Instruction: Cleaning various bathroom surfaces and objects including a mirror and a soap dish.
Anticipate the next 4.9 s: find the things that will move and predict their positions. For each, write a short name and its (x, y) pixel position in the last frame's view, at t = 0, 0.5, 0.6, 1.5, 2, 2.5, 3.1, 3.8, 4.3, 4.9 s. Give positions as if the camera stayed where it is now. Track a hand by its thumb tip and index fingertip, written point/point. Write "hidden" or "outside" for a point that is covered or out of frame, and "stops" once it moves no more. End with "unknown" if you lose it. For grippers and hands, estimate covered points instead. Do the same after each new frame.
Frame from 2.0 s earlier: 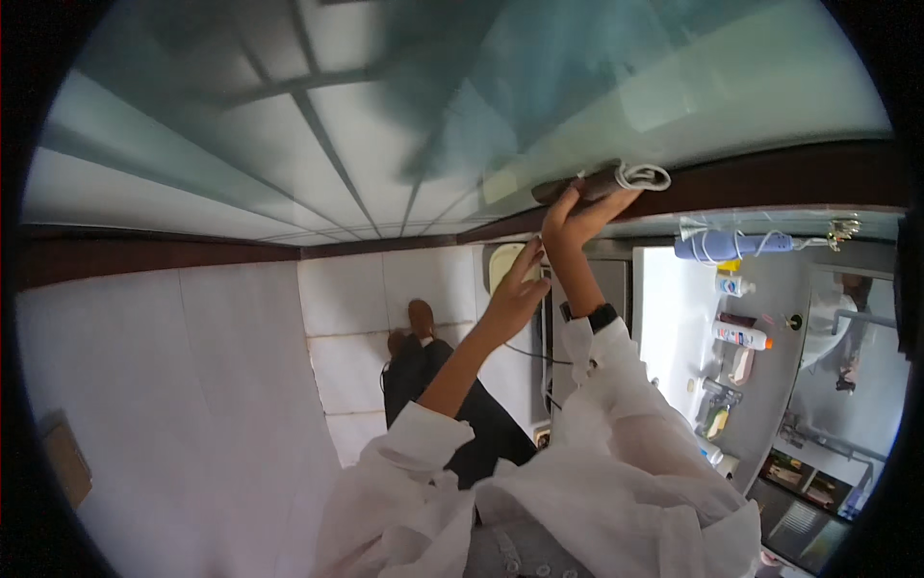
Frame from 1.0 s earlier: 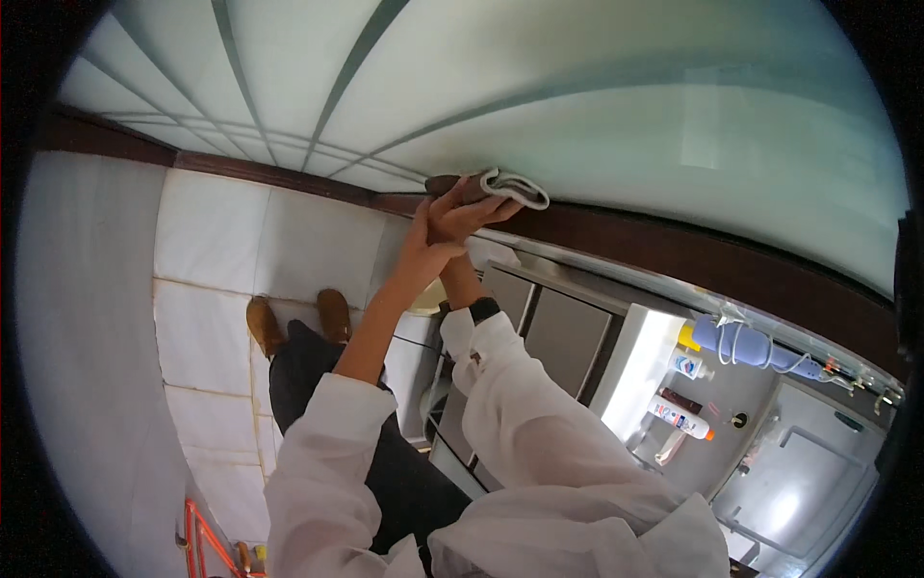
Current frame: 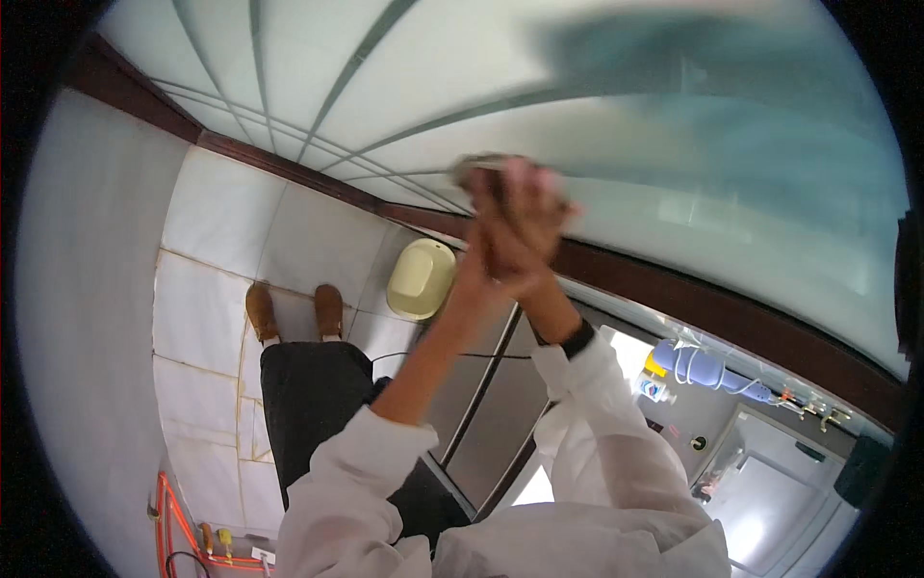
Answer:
brown cleaning cloth: (505, 179) (546, 58) (426, 124) (310, 15) hidden outside hidden hidden (181, 58) (209, 110)
left hand: (524, 275)/(491, 206) (554, 288)/(461, 164) (409, 218)/(368, 160) (330, 157)/(286, 80) (405, 79)/outside (140, 40)/(140, 41) unknown
right hand: (474, 207)/(468, 177) (478, 148)/(466, 62) (358, 170)/(331, 118) (242, 103)/(213, 39) unknown

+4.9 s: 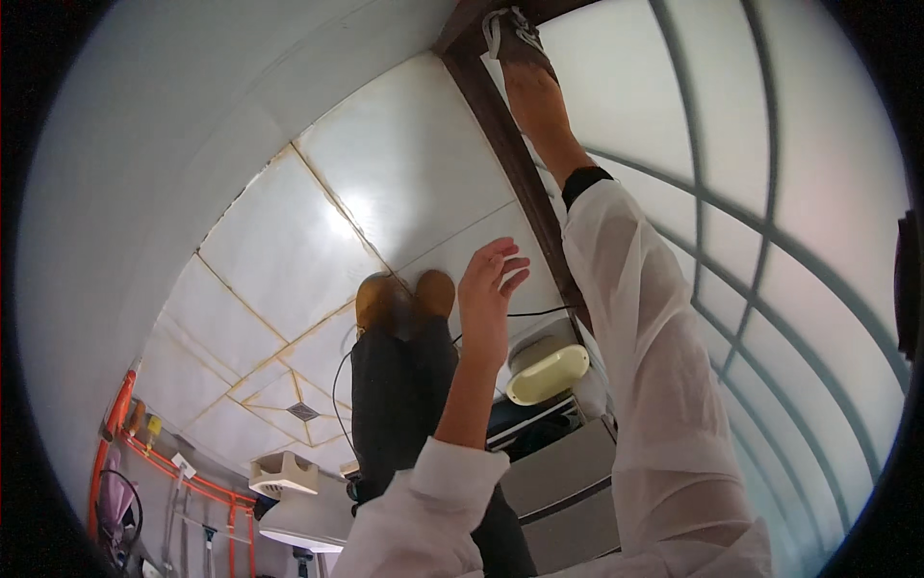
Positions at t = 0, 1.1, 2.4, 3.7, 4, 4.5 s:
brown cleaning cloth: (517, 43) (824, 280) (546, 149) (551, 171) (550, 208) (666, 307)
left hand: (486, 255)/(502, 239) (513, 277)/(531, 253) (480, 283)/(507, 263) (555, 416)/(559, 416) (574, 432)/(575, 428) (591, 463)/(590, 461)
right hand: (508, 78)/(503, 56) (751, 243)/(798, 198) (538, 184)/(538, 160) (546, 197)/(544, 178) (549, 234)/(547, 217) (640, 334)/(642, 312)

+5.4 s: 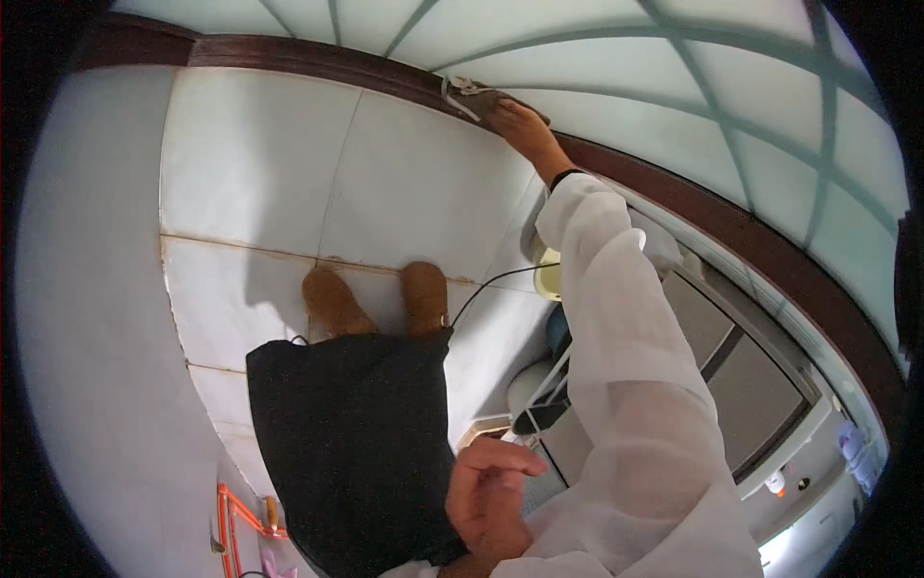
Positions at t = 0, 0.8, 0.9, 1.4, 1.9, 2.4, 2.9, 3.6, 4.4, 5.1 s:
brown cleaning cloth: (479, 101) (785, 224) (743, 209) (550, 133) (482, 181) outside hidden (692, 562) (689, 480) (681, 473)
chrome faucet lever: hidden hidden hidden hidden hidden hidden hidden (731, 558) (725, 519) (723, 514)
left hand: (514, 467)/(526, 456) (602, 475)/(603, 475) (584, 463)/(584, 464) (556, 491)/(561, 489) (540, 507)/(547, 503) outside unknown
right hand: (504, 132)/(491, 116) (749, 259)/(750, 215) (719, 242)/(715, 199) (541, 160)/(544, 160) (500, 172)/(473, 168) unknown

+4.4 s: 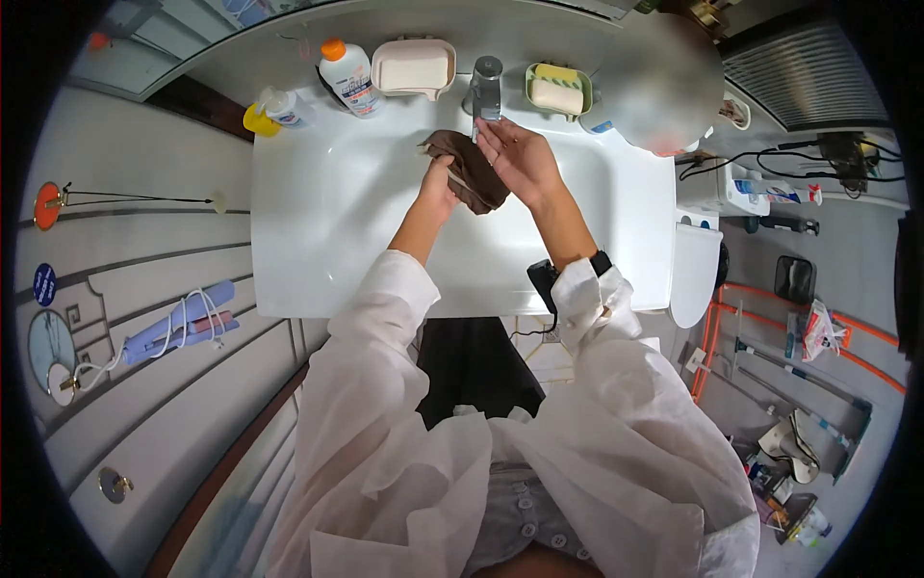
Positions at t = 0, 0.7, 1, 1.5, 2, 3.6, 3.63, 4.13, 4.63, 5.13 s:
right hand: (506, 125)/(491, 120) (509, 124)/(498, 113) (510, 126)/(499, 112) (497, 172)/(499, 172) (507, 169)/(511, 160) (482, 156)/(468, 187) (480, 155)/(465, 187) (491, 143)/(468, 148) (502, 131)/(488, 150) (494, 137)/(489, 148)

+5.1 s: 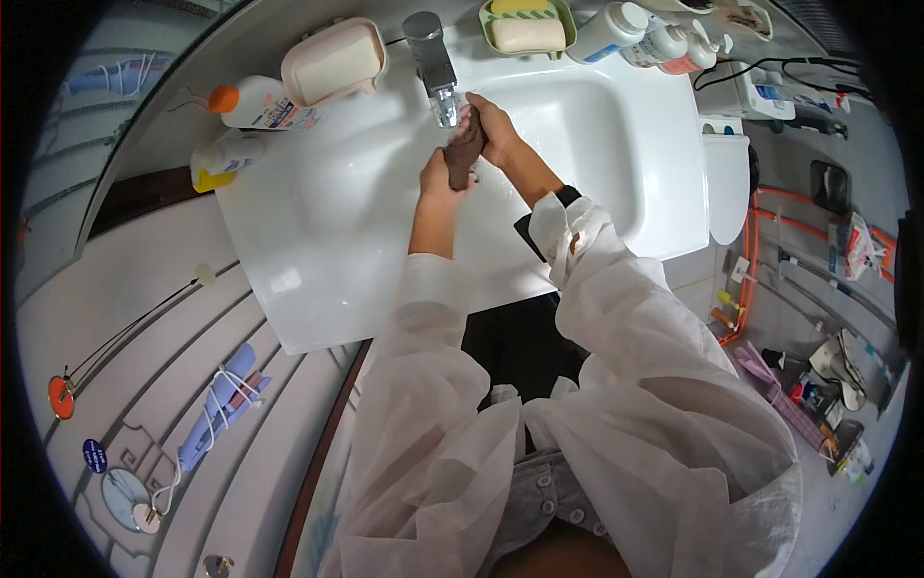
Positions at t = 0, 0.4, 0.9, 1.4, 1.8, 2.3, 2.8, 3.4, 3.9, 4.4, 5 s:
brown cleaning cloth: (463, 149) (447, 143) (453, 145) (461, 147) (444, 135) (453, 145) (455, 151) (455, 141) (450, 139) (464, 144) (450, 142)
left hand: (438, 146)/(453, 147) (409, 129)/(406, 116) (419, 137)/(435, 134) (427, 121)/(451, 120) (425, 120)/(446, 126) (432, 138)/(448, 137) (421, 123)/(430, 123) (473, 127)/(454, 123) (456, 121)/(446, 126) (424, 119)/(436, 126) (417, 127)/(445, 118)
right hand: (465, 94)/(464, 110) (471, 118)/(467, 126) (465, 106)/(459, 115) (458, 113)/(453, 114) (417, 131)/(433, 130) (445, 116)/(453, 127) (465, 117)/(442, 137) (460, 98)/(444, 113) (444, 123)/(434, 128) (457, 121)/(455, 128) (479, 137)/(454, 88)

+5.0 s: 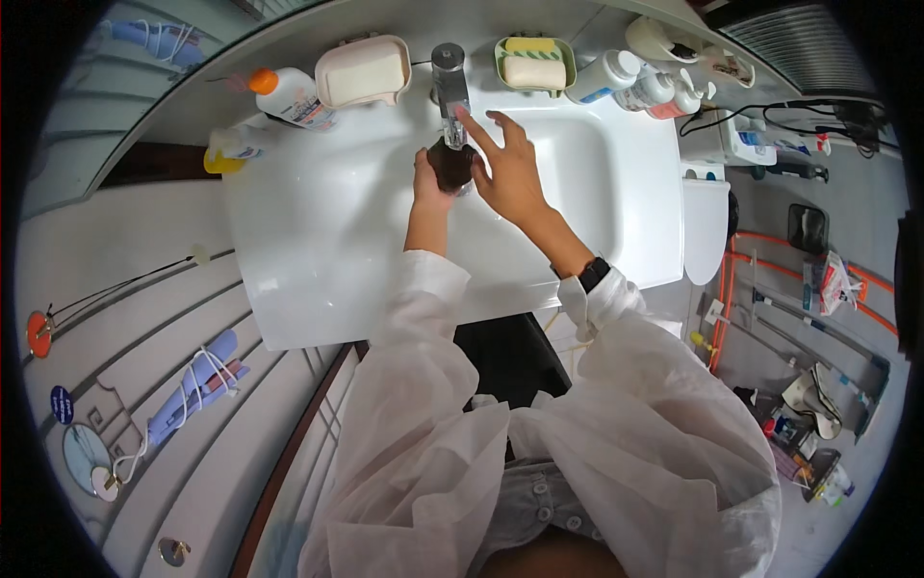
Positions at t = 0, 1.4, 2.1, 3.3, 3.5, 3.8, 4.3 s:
brown cleaning cloth: (450, 165) (484, 196) (457, 211) (469, 240) (464, 245) (459, 250) (476, 234)
left hand: (423, 146)/(449, 141) (498, 185)/(489, 194) (434, 182)/(440, 196) (465, 234)/(462, 204) (449, 226)/(450, 197) (441, 244)/(377, 198) (483, 251)/(458, 177)
right hand: (482, 159)/(467, 111) (485, 177)/(462, 183) (469, 190)/(473, 203) (484, 260)/(500, 206) (476, 274)/(476, 246) (489, 279)/(490, 263) (489, 260)/(484, 197)

